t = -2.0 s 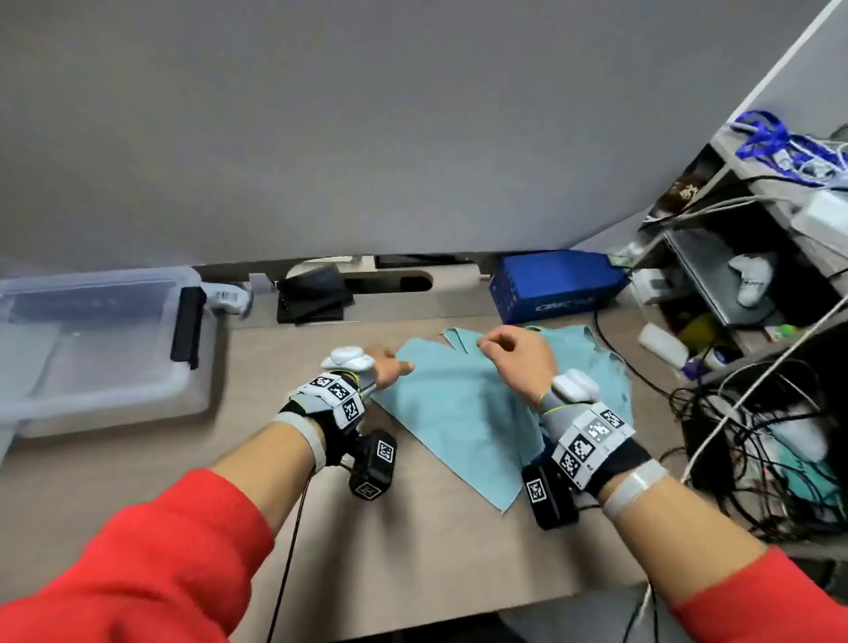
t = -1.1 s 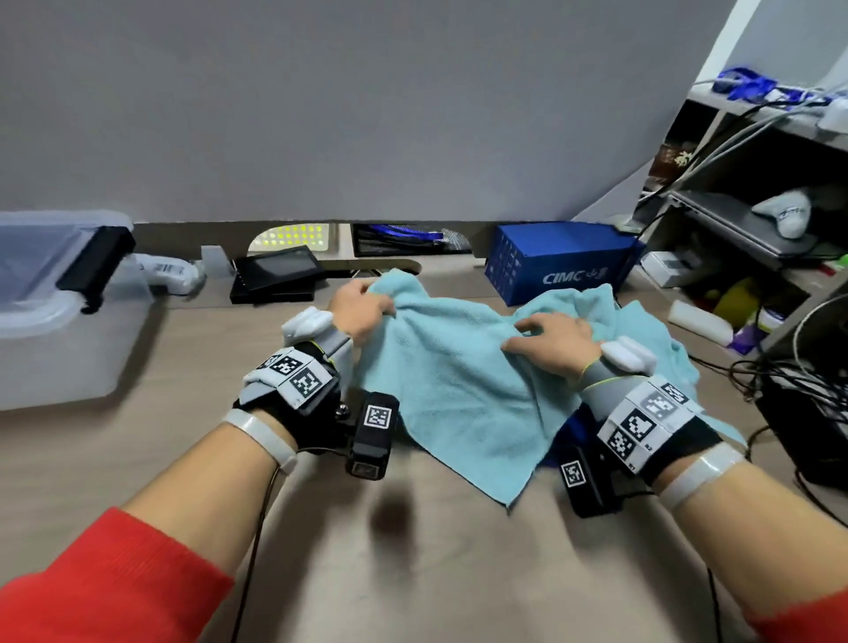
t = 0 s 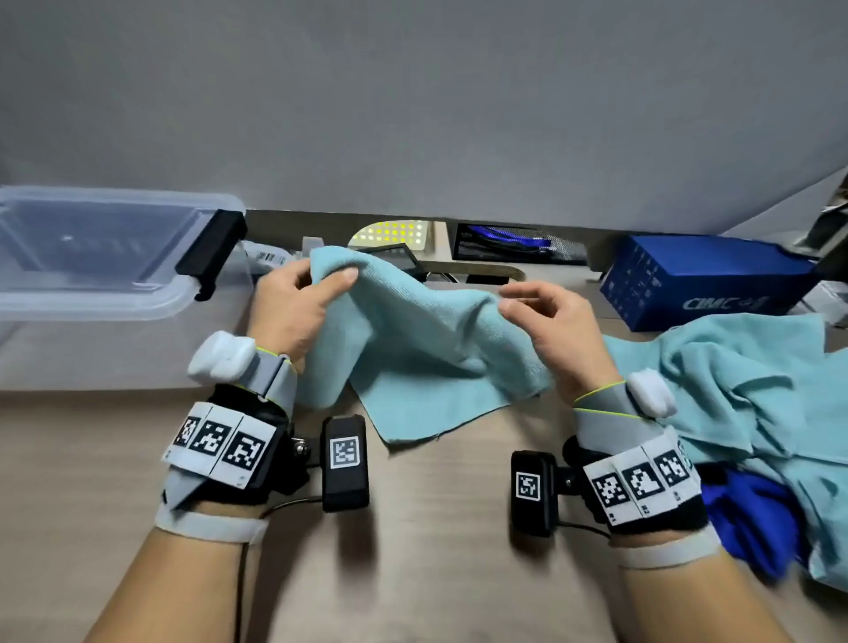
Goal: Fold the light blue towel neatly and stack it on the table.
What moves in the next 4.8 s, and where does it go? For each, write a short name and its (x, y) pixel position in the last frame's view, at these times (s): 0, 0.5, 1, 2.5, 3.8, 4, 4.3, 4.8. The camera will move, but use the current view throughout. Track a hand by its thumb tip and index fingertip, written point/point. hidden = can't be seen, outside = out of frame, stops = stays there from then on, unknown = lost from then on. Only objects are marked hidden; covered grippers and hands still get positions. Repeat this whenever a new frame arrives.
light blue towel: (421, 345) (386, 354) (378, 357) (440, 338) (442, 329) (443, 324) (442, 333) (470, 357)
left hand: (356, 269)/(353, 269) (324, 262)/(299, 256) (337, 277)/(308, 285) (273, 249)/(285, 233) (299, 270)/(292, 246) (290, 256)/(277, 257) (288, 241)/(280, 251) (369, 257)/(361, 279)
right hand: (501, 306)/(499, 295) (529, 307)/(532, 323) (483, 336)/(470, 347) (583, 283)/(587, 254) (610, 279)/(609, 268) (620, 266)/(616, 258) (611, 267)/(604, 264) (557, 265)/(544, 276)

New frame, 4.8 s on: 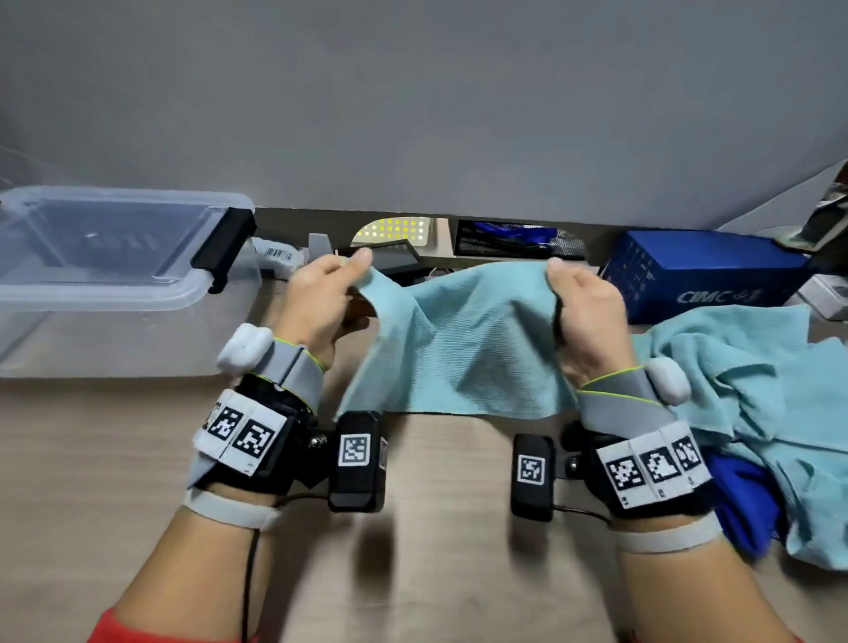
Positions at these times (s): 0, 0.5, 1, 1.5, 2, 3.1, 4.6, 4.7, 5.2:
light blue towel: (464, 345) (431, 380) (450, 335) (404, 338) (333, 350) (318, 329) stops
light blue towel: (735, 371) (735, 371) (735, 371) (735, 371) (735, 371) (746, 370) (470, 292) (486, 290) (507, 325)
left hand: (371, 251)/(363, 272) (421, 253)/(449, 293) (413, 303)/(415, 290) (369, 288)/(375, 295) (316, 348)/(290, 310) (469, 337)/(463, 329) (375, 244)/(370, 248) (384, 243)/(387, 246) (490, 316)/(476, 286)
right hand: (549, 259)/(537, 270) (444, 307)/(441, 289) (509, 285)/(494, 263) (451, 332)/(438, 326) (407, 346)/(401, 315) (558, 302)/(560, 311) (526, 271)/(520, 264) (554, 258)/(541, 252) (501, 269)/(474, 269)

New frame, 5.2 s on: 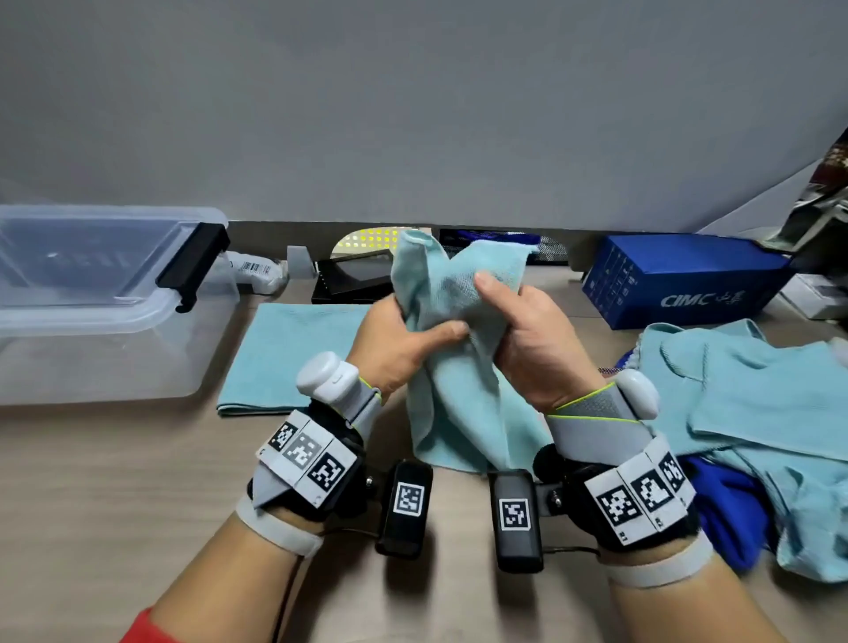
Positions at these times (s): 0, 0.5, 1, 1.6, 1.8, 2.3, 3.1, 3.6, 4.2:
light blue towel: (461, 351) (441, 328) (447, 362) (441, 328) (431, 333) (436, 289) (433, 307) (437, 346) (442, 335)
left hand: (468, 329)/(453, 298) (442, 316)/(436, 289) (449, 320)/(444, 303) (301, 266)/(299, 276) (284, 261)/(295, 276) (281, 219)/(282, 221) (264, 225)/(264, 221) (308, 267)/(299, 257) (436, 289)/(426, 293)
right hand: (476, 281)/(450, 281) (454, 311)/(439, 295) (465, 305)/(447, 297) (577, 274)/(565, 272) (580, 280)/(571, 277) (612, 263)/(630, 233) (615, 250)/(605, 261) (565, 291)/(560, 305) (480, 285)/(478, 290)

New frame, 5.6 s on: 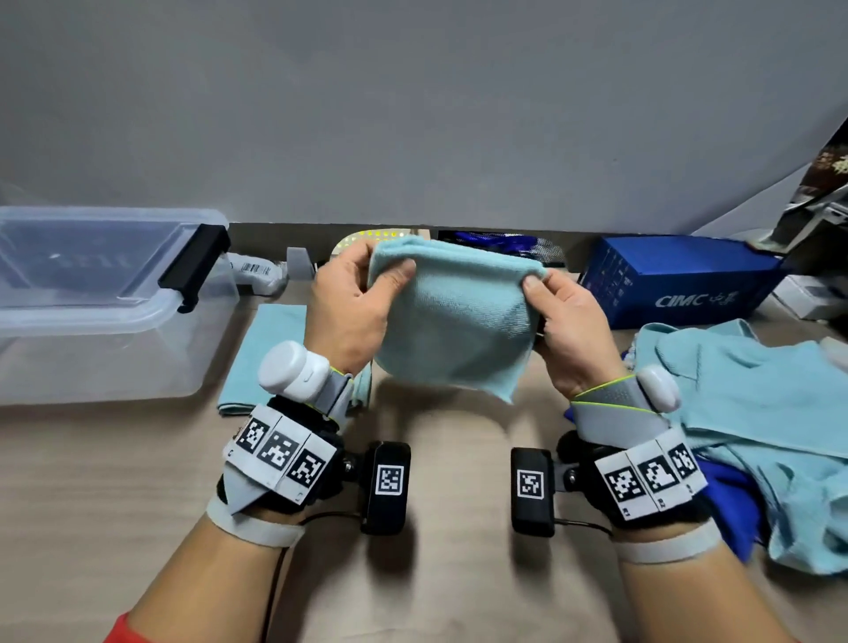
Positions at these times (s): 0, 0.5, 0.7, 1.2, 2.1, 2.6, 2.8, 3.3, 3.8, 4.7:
light blue towel: (457, 316) (438, 317) (454, 323) (352, 312) (296, 353) (300, 359) (290, 359) stops
light blue towel: (742, 384) (742, 384) (742, 384) (742, 384) (742, 384) (742, 384) (742, 384) (817, 429) (794, 367) (420, 362)
left hand: (409, 260)/(410, 256) (369, 244)/(389, 261) (421, 310)/(426, 302) (318, 313)/(314, 284) (320, 364)/(310, 333) (352, 348)/(336, 335) (452, 345)/(448, 338) (673, 446)/(662, 427) (605, 338)/(590, 287) (383, 300)/(389, 297)
right hand: (524, 279)/(507, 273) (487, 288)/(470, 289) (497, 289)/(482, 287) (418, 320)/(398, 291) (327, 368)/(331, 327) (395, 344)/(384, 341) (544, 311)/(531, 332) (723, 411)/(733, 398) (635, 249)/(613, 272) (487, 290)/(486, 285)

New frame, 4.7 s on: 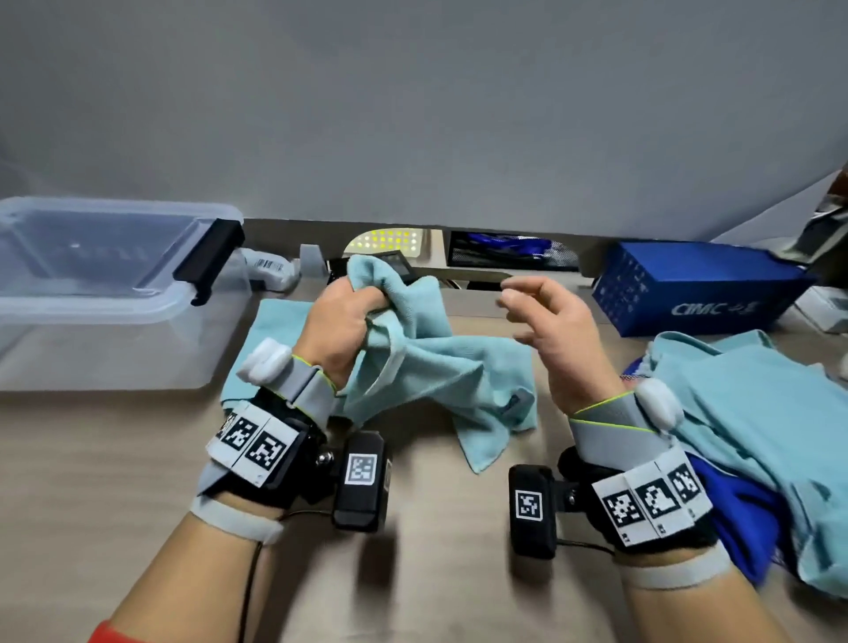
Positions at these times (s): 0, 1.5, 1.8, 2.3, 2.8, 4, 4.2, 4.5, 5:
light blue towel: (431, 361) (395, 328) (423, 322) (446, 341) (468, 355) (452, 336) (454, 326) (460, 349) (471, 359)
left hand: (394, 299)/(400, 297) (347, 257)/(354, 254) (364, 266)/(377, 272) (367, 315)/(373, 285) (378, 316)/(349, 261) (319, 264)/(314, 260) (312, 253)/(309, 262) (317, 256)/(317, 271) (401, 281)/(393, 295)
right hand: (499, 292)/(498, 287) (454, 381)/(451, 361) (529, 288)/(517, 287) (577, 279)/(566, 265) (592, 282)/(585, 268) (605, 298)/(606, 287) (616, 280)/(612, 290) (615, 276)/(602, 292) (557, 286)/(552, 297)

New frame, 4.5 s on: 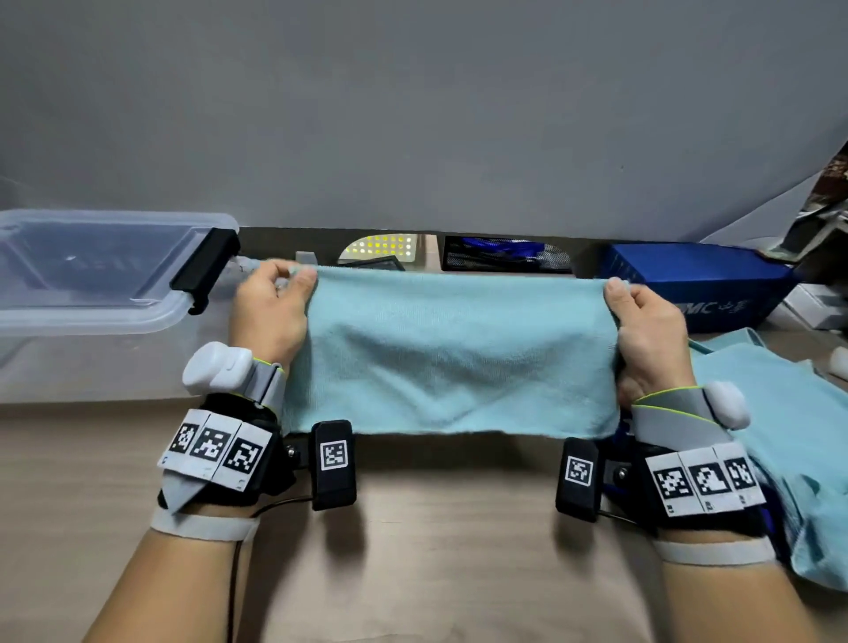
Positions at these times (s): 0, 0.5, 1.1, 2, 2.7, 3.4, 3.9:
light blue towel: (456, 353) (467, 363) (460, 375) (461, 347) (470, 380) (449, 373) (426, 334)
left hand: (313, 264)/(313, 278) (396, 287)/(389, 301) (439, 276)/(467, 300) (416, 299)/(404, 306) (470, 331)/(467, 332) (455, 332)/(460, 326) (382, 301)/(390, 304)
right hand: (607, 278)/(595, 294) (550, 289)/(546, 300) (468, 313)/(457, 298) (529, 288)/(516, 283) (471, 320)/(480, 323) (465, 323)/(471, 311) (498, 295)/(475, 302)

